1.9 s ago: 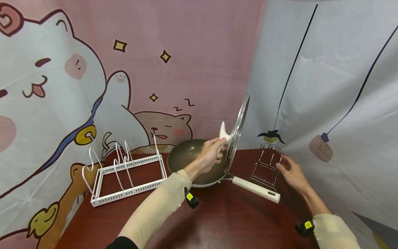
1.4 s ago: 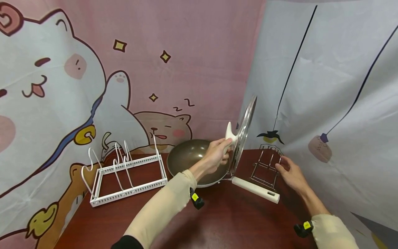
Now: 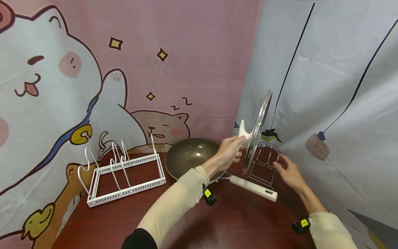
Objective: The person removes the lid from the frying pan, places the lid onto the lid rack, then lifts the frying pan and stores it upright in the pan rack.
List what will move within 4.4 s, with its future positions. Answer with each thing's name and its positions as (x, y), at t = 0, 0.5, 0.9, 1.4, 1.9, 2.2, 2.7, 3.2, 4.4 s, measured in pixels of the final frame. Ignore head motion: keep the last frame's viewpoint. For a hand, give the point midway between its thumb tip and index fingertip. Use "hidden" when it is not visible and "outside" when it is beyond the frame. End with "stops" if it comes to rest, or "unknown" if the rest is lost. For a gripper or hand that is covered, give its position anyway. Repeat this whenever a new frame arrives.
glass lid with white handle: (257, 132) (262, 133) (266, 134) (265, 137) (265, 140) (265, 141) (265, 143) (264, 146) (265, 146)
left hand: (252, 140) (258, 141) (260, 142) (261, 142) (261, 145) (262, 146) (262, 149) stops

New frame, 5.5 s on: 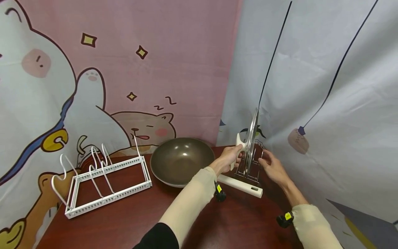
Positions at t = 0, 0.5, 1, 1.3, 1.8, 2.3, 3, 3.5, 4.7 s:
left hand: (249, 148) (249, 148) (249, 148) (248, 148) (245, 148) (240, 148) (237, 150) (228, 154) (214, 162)

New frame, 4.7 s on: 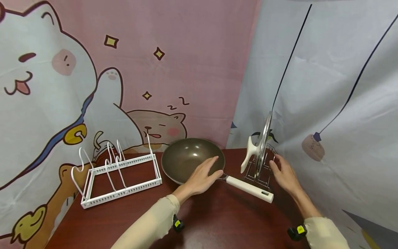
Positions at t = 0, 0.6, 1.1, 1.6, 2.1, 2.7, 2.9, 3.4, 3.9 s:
left hand: (225, 163) (217, 166) (210, 167) (202, 169) (195, 170) (190, 170) (189, 171) (186, 175) (183, 176)
right hand: (279, 158) (279, 154) (280, 151) (283, 147) (279, 151) (261, 159) (250, 165) (234, 176) (228, 183)

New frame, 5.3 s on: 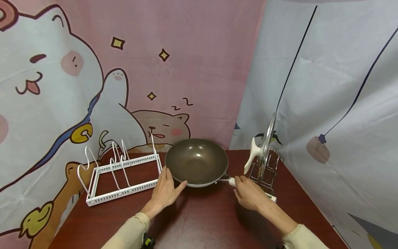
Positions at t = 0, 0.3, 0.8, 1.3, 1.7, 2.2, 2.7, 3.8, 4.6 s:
right hand: (241, 188) (242, 189) (240, 192) (238, 193) (237, 194) (237, 196) (236, 197) (232, 200) (228, 201)

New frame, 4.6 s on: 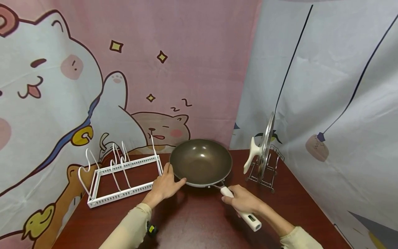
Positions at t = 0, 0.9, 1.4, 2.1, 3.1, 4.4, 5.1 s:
right hand: (228, 201) (225, 203) (224, 204) (222, 205) (219, 206) (216, 207) (213, 208)

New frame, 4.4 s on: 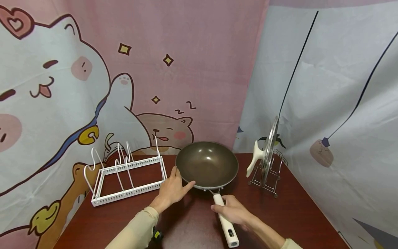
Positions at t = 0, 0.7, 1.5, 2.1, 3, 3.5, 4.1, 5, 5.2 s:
left hand: (189, 175) (189, 174) (188, 174) (192, 171) (210, 202) (219, 202) (222, 199) (224, 195) (224, 194)
right hand: (218, 209) (215, 210) (213, 210) (215, 208) (218, 219) (217, 222) (215, 222) stops

